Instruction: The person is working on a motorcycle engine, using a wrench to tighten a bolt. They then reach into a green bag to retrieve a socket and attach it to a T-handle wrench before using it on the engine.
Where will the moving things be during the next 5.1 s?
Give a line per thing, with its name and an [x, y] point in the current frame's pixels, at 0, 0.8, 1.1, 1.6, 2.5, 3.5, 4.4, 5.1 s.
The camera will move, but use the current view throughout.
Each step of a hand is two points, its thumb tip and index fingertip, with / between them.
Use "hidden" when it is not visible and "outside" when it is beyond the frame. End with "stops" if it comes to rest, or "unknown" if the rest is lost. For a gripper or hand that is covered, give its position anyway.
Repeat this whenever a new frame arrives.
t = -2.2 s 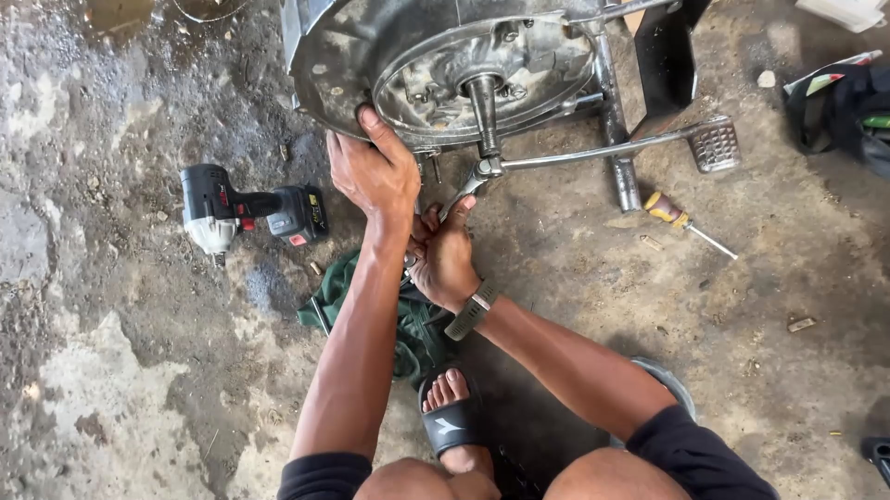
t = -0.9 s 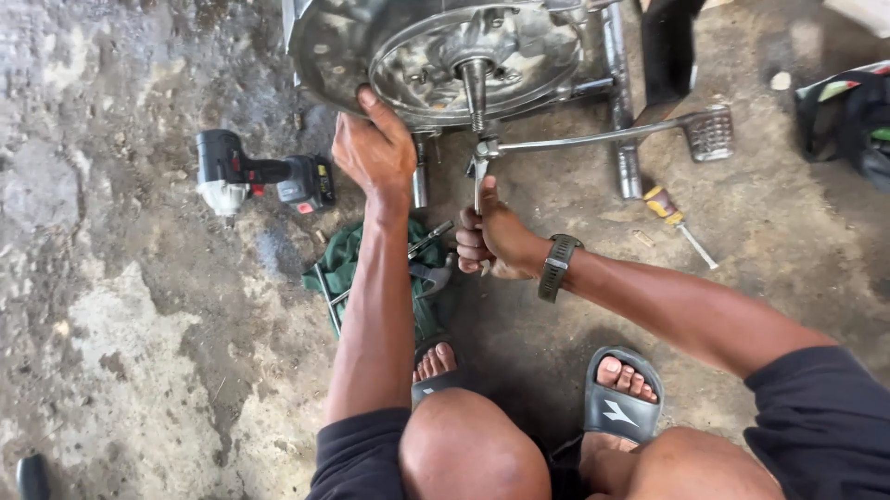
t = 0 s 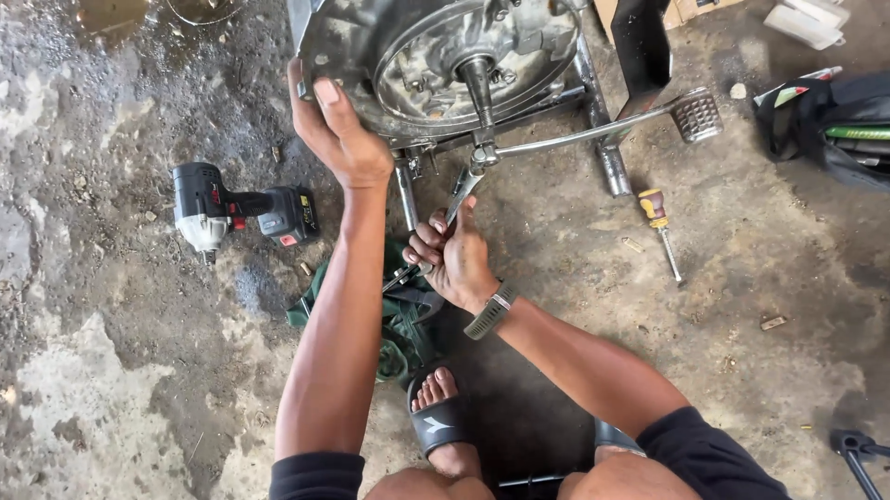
silver combination wrench: [456, 206] [430, 197] [432, 195] [430, 199] [445, 194] [476, 189] [515, 203] outside
motorcycle engine on metal stand: [456, 58] [460, 64] [459, 61] [461, 62] [459, 63] [458, 58] [454, 34] [454, 34]
left hand: [328, 96]/[293, 54] [335, 65]/[316, 44] [335, 61]/[307, 36] [323, 56]/[328, 43] [328, 47]/[308, 28] [324, 42]/[317, 25] [387, 167]/[376, 163] [593, 236]/[586, 236]
right hand: [474, 193]/[443, 231] [455, 191]/[412, 202] [452, 187]/[414, 197] [463, 185]/[414, 219] [475, 185]/[425, 219] [492, 172]/[477, 230] [517, 204]/[489, 225] outside

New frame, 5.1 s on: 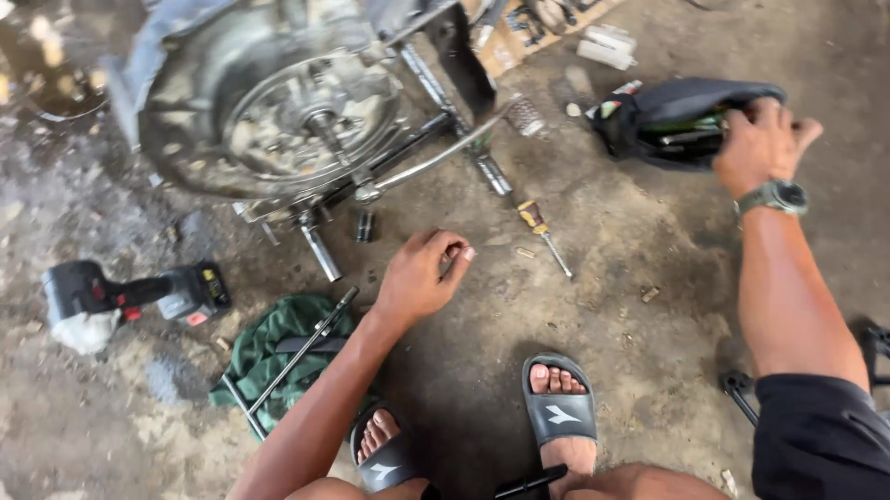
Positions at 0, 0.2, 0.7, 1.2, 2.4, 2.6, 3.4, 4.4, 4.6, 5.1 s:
silver combination wrench: [723, 131] [707, 138] [694, 140] stops
left hand: [468, 253]/[466, 253] [411, 246]/[406, 243] [310, 210]/[334, 208] [372, 238]/[375, 236] [146, 172]/[144, 136] [149, 166]/[140, 129] [139, 173]/[152, 136] [371, 237]/[447, 229] [338, 262]/[433, 239] [323, 280]/[409, 248]
right hand: [736, 143]/[728, 125] [716, 148]/[728, 115] [531, 105]/[530, 102] [526, 113]/[529, 120] [522, 119]/[524, 122] [511, 137]/[516, 145] [511, 137]/[514, 154] [412, 329]/[403, 279] [491, 215]/[489, 189] [481, 234]/[478, 212]

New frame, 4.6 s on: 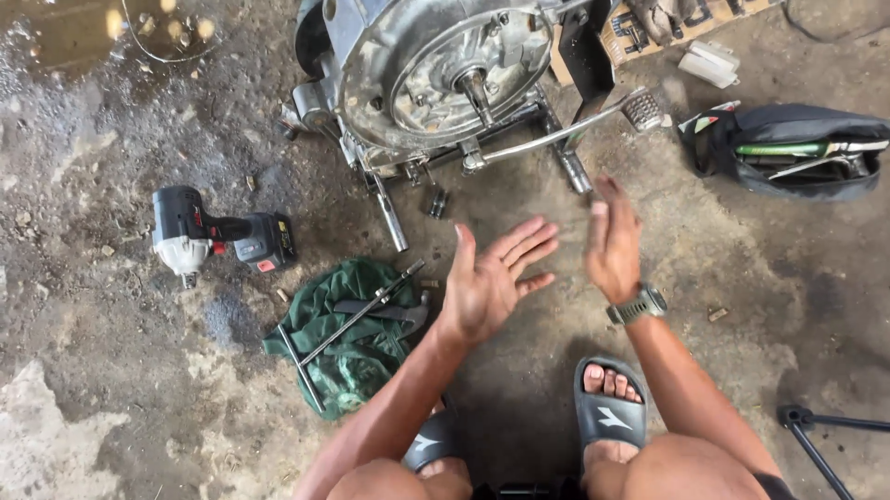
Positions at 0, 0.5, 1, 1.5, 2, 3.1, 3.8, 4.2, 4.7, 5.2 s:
left hand: [454, 225]/[543, 218] [438, 240]/[518, 224] [452, 227]/[516, 217] [493, 227]/[549, 240] [511, 226]/[538, 239] [491, 279]/[496, 286] [460, 302]/[452, 283] [335, 271]/[339, 278] [379, 323]/[391, 287] [396, 330]/[396, 287]
right hand: [599, 206]/[596, 181] [579, 224]/[575, 204] [550, 239]/[550, 201] [585, 235]/[579, 221] [581, 228]/[563, 222] [523, 274]/[512, 268] [503, 325]/[498, 305] [504, 323]/[504, 303] [509, 332]/[509, 312] [504, 336]/[517, 323]

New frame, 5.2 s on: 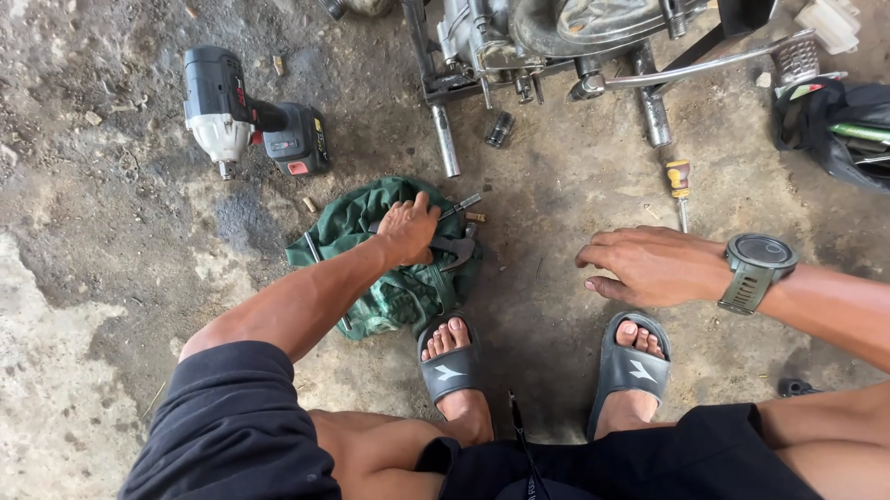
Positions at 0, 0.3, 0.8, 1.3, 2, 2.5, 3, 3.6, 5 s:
T-handle wrench and claw hammer: [409, 233] [410, 240] [403, 244] [395, 243] [405, 239] [365, 233] [352, 257] [326, 269] [318, 223]
small steel socket: hidden hidden hidden [423, 201] [508, 182] [475, 212] [440, 244] hidden [464, 211]
left hand: [428, 259]/[433, 213] [420, 258]/[431, 228] [418, 258]/[424, 229] [423, 205]/[415, 189] [432, 255]/[426, 225] [390, 235]/[374, 226] [374, 252]/[361, 251] [360, 277]/[339, 267] [361, 212]/[356, 220]
right hand: [586, 285]/[595, 273] [595, 282]/[598, 273] [548, 276]/[544, 271] [424, 218]/[414, 192] [507, 187]/[507, 169] [439, 271]/[448, 254] [424, 249]/[424, 247] [382, 302]/[384, 306] [446, 198]/[431, 199]

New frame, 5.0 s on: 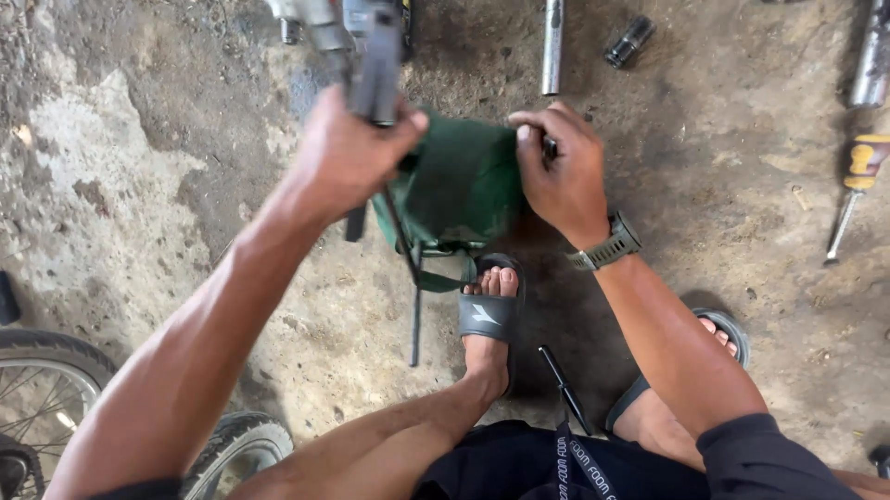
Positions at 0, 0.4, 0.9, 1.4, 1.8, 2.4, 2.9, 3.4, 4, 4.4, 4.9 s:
green cloth tool bag: [452, 181] [462, 177] [460, 171] [463, 171] [456, 170] [448, 217] [448, 227] [440, 229] [440, 225] [446, 220] [434, 200]
T-handle wrench and claw hammer: [373, 125] [362, 163] [351, 175] [366, 166] [367, 161] [343, 236] [333, 253] [324, 260] [332, 272] [326, 275] [315, 273]
small steel socket: [548, 147] hidden hidden hidden hidden hidden hidden hidden [502, 204] hidden hidden
left hand: [421, 122]/[414, 131] [424, 164]/[415, 171] [389, 174]/[371, 181] [408, 156]/[381, 171] [407, 166]/[394, 167] [381, 260]/[372, 256] [372, 271]/[365, 267] [374, 281]/[365, 275] [384, 274]/[366, 269] [358, 294]/[355, 275] [353, 288]/[326, 239]
right hand: [527, 126]/[509, 124] [560, 148]/[564, 147] [411, 207]/[407, 212] [413, 215]/[421, 210] [446, 177]/[453, 175] [446, 328]/[455, 319] [462, 346]/[463, 339] [462, 350]/[465, 338] [499, 176]/[501, 182] [466, 154]/[467, 166] [457, 125]/[460, 130]

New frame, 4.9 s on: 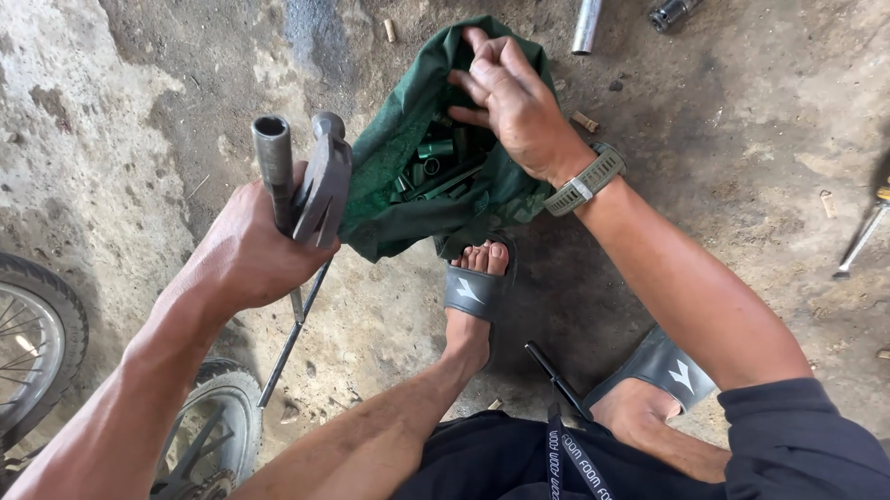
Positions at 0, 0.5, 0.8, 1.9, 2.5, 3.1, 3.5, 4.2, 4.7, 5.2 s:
green cloth tool bag: [442, 150] [417, 169] [307, 174] [342, 135] [359, 141] stops
T-handle wrench and claw hammer: [296, 219] [242, 189] [59, 150] [353, 132] [345, 123] [372, 118] stops
small steel socket: hidden hidden hidden hidden hidden [686, 222] [750, 141] outside outside outside
left hand: [339, 242]/[313, 183] [301, 197]/[288, 196] [148, 146]/[115, 129] [405, 127]/[379, 149] [386, 128]/[334, 105] [435, 134]/[428, 139] [601, 146]/[593, 128] [608, 152]/[607, 135] [585, 152]/[585, 135] [603, 152]/[600, 137]
right hand: [478, 65]/[480, 73] [491, 86]/[493, 86] [400, 122]/[410, 127] [537, 54]/[537, 60] [490, 146]/[499, 146] [680, 239]/[674, 248] [726, 135]/[736, 115] outside outside outside

